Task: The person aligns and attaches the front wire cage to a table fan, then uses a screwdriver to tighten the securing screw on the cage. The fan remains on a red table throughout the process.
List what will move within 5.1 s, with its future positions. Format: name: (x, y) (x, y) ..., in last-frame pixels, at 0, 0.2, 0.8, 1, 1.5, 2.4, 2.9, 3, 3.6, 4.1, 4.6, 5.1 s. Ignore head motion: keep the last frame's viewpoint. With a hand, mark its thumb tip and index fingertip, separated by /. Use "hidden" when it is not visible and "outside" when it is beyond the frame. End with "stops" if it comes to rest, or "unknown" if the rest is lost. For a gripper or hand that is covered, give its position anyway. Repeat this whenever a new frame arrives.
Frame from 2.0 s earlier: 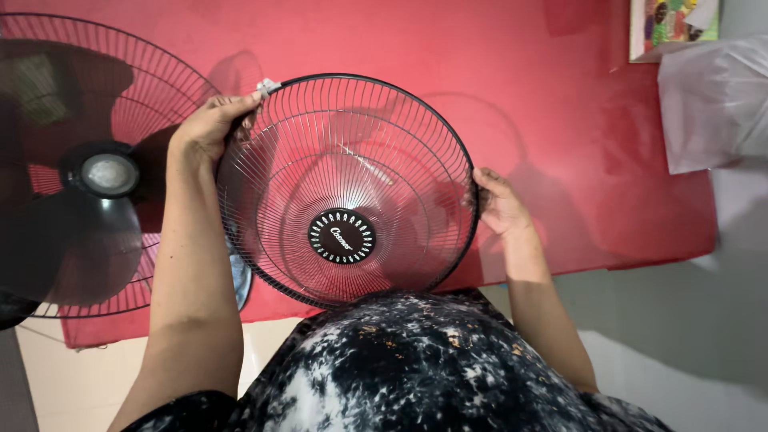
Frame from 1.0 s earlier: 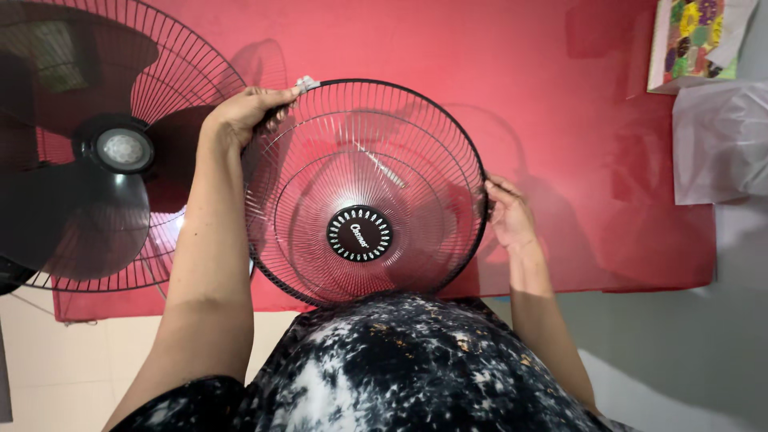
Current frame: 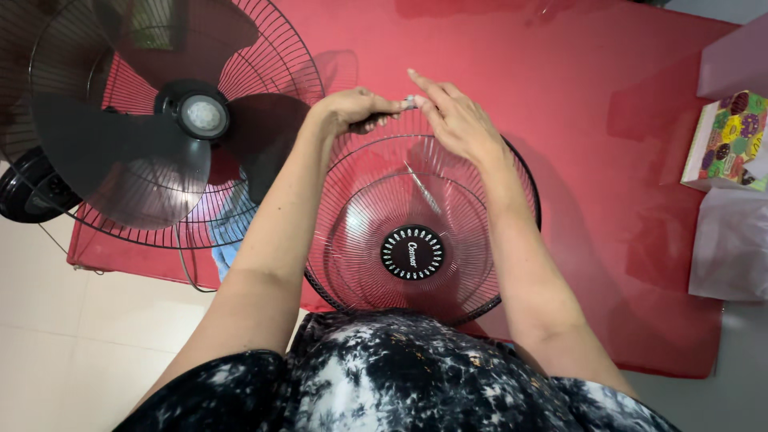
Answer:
black wire front fan cage: (418, 222) (418, 222) (420, 225) (420, 225) (420, 221) (408, 227) (420, 226) (422, 226) (436, 221) (428, 216) (432, 222) (435, 201)
left hand: (404, 106)/(393, 120) (411, 106)/(400, 119) (405, 113)/(402, 122) (409, 113)/(400, 122) (344, 134)/(349, 134) (303, 183)/(310, 192) (308, 227)/(317, 233) (310, 224)/(319, 233) (322, 246)/(334, 246) (314, 214)/(324, 210) (325, 249)/(332, 239) (324, 224)/(321, 209)
right hand: (422, 101)/(419, 73) (415, 99)/(413, 96) (432, 92)/(443, 112) (431, 95)/(440, 113) (436, 103)/(446, 114) (438, 105)/(445, 120) (460, 106)/(464, 120) (463, 107)/(468, 121) (488, 107)/(488, 123) (508, 121)/(502, 136) (506, 132)/(502, 141) (524, 127)/(519, 141)

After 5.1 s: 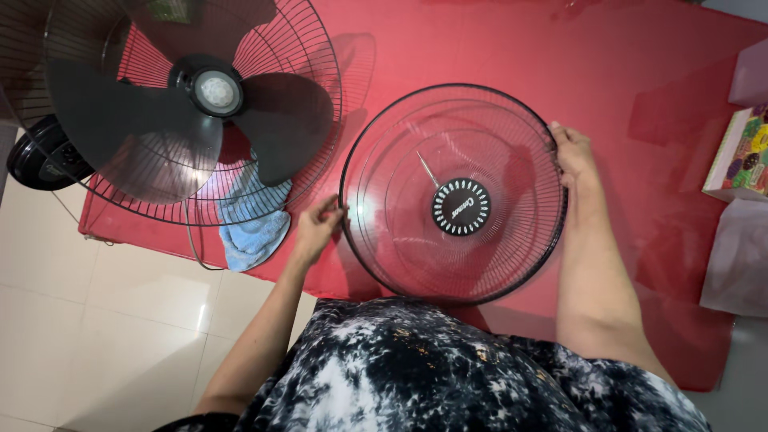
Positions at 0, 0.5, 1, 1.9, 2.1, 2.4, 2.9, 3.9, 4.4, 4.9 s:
black wire front fan cage: (455, 194) (448, 191) (461, 169) (473, 168) (492, 164) (520, 159) (492, 150) (441, 192) stops
left hand: (340, 211)/(338, 196) (334, 172)/(344, 176) (345, 175)/(345, 155) (360, 186)/(372, 149) (393, 167)/(408, 128) (457, 129)/(475, 86) (432, 82)/(424, 66) (346, 223)/(340, 222) (346, 229)/(336, 216) (340, 188)/(338, 173)
right hand: (554, 123)/(546, 137) (560, 150)/(548, 158) (562, 163)/(552, 162) (556, 165)/(552, 165) (562, 164)/(552, 165) (563, 166)/(551, 168) (580, 156)/(561, 161) (530, 109)/(530, 118) (525, 126)/(529, 126) (533, 145)/(535, 138)

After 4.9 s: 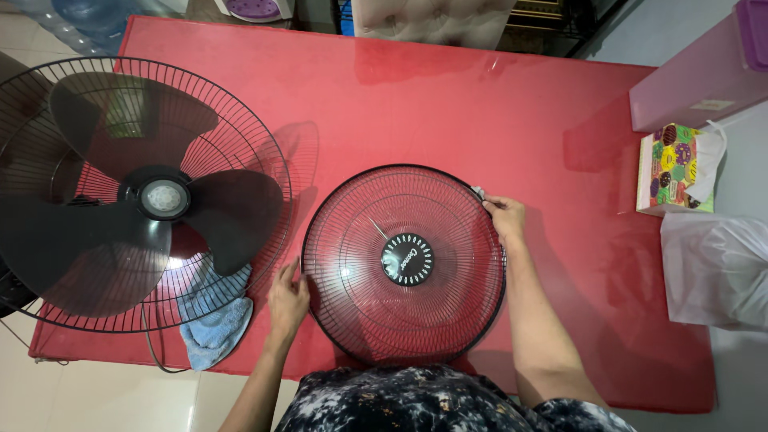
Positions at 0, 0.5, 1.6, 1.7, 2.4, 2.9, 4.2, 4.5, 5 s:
black wire front fan cage: (404, 264) (405, 274) (412, 245) (415, 244) (420, 234) (418, 238) (419, 253) (416, 244) (403, 239)
left hand: (302, 277)/(299, 261) (301, 282)/(298, 271) (330, 294)/(319, 288) (334, 293)/(322, 286) (347, 288)/(339, 289) (349, 288)/(339, 277) (378, 325)/(375, 330) (373, 321)/(375, 321) (362, 315)/(365, 316)
right hand: (485, 203)/(486, 196) (500, 226)/(508, 209) (496, 297)/(502, 287) (494, 300)/(502, 290) (473, 315)/(479, 311) (464, 319)/(477, 310) (416, 344)/(425, 324) (463, 331)/(473, 328) (434, 324)/(435, 325)

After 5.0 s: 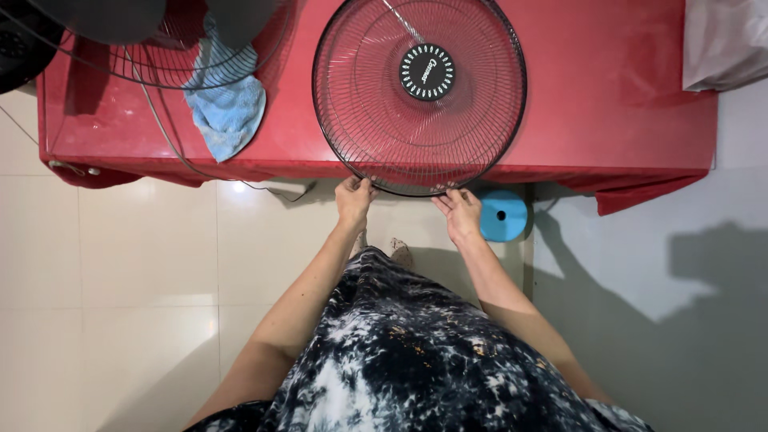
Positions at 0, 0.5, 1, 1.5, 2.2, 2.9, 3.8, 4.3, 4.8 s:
black wire front fan cage: (420, 86) (419, 85) (427, 79) (439, 90) (428, 89) (349, 111) (325, 44) outside outside
left hand: (369, 178)/(372, 179) (366, 176)/(368, 175) (376, 181)/(376, 189) (363, 164)/(372, 162) (249, 100)/(264, 98) (91, 192)/(138, 189) outside/(21, 173) outside outside
right hand: (450, 189)/(451, 190) (452, 186)/(453, 183) (488, 182)/(475, 182) (517, 184)/(491, 189) (522, 171)/(507, 196) (492, 156)/(476, 187) (499, 53)/(487, 98) (486, 10)/(466, 24) (467, 16)/outside

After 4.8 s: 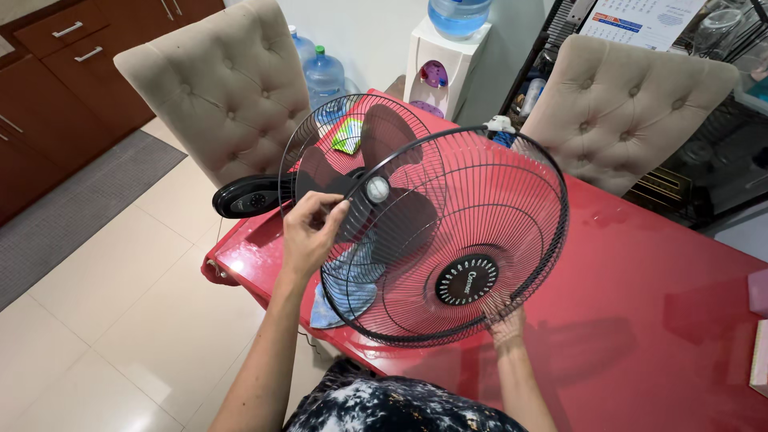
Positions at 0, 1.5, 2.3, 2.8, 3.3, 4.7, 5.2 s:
black wire front fan cage: (448, 240) (428, 197) (427, 191) (412, 199) stops
left hand: (345, 207)/(343, 198) (448, 134)/(415, 97) (447, 125)/(419, 92) (415, 140)/(381, 104) (416, 140)/(387, 108) (414, 154)/(382, 113) (410, 151)/(380, 115)
right hand: (511, 286)/(500, 270) (480, 281)/(456, 268) (475, 274)/(446, 280) (463, 280)/(438, 279) stops

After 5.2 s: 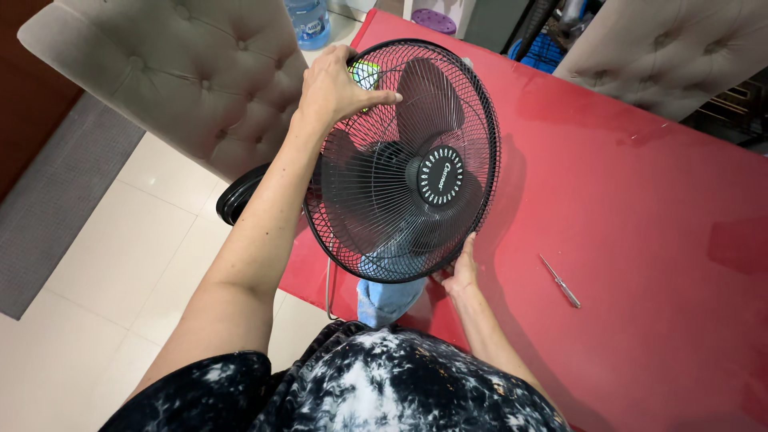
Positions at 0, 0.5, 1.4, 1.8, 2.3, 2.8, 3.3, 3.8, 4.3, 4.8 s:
black wire front fan cage: (406, 163) (403, 170) (402, 177) (398, 177) (408, 185) (411, 174) (409, 162) (414, 164) (419, 160) (414, 169)
left hand: (395, 102)/(351, 58) (395, 105)/(358, 53) (392, 127)/(356, 57) (390, 125)/(355, 54) (394, 138)/(357, 65) (392, 143)/(361, 67) (379, 144)/(351, 75) (352, 176)/(329, 111) (361, 172)/(342, 103) (368, 79)/(366, 74)
right hand: (475, 233)/(446, 243) (471, 237)/(441, 237) (470, 243)/(443, 241) (472, 246)/(438, 248) (524, 200)/(517, 198) (503, 85)/(489, 82) (481, 98)/(469, 97) (484, 114)/(476, 109) (491, 117)/(483, 114) (494, 118)/(486, 114)

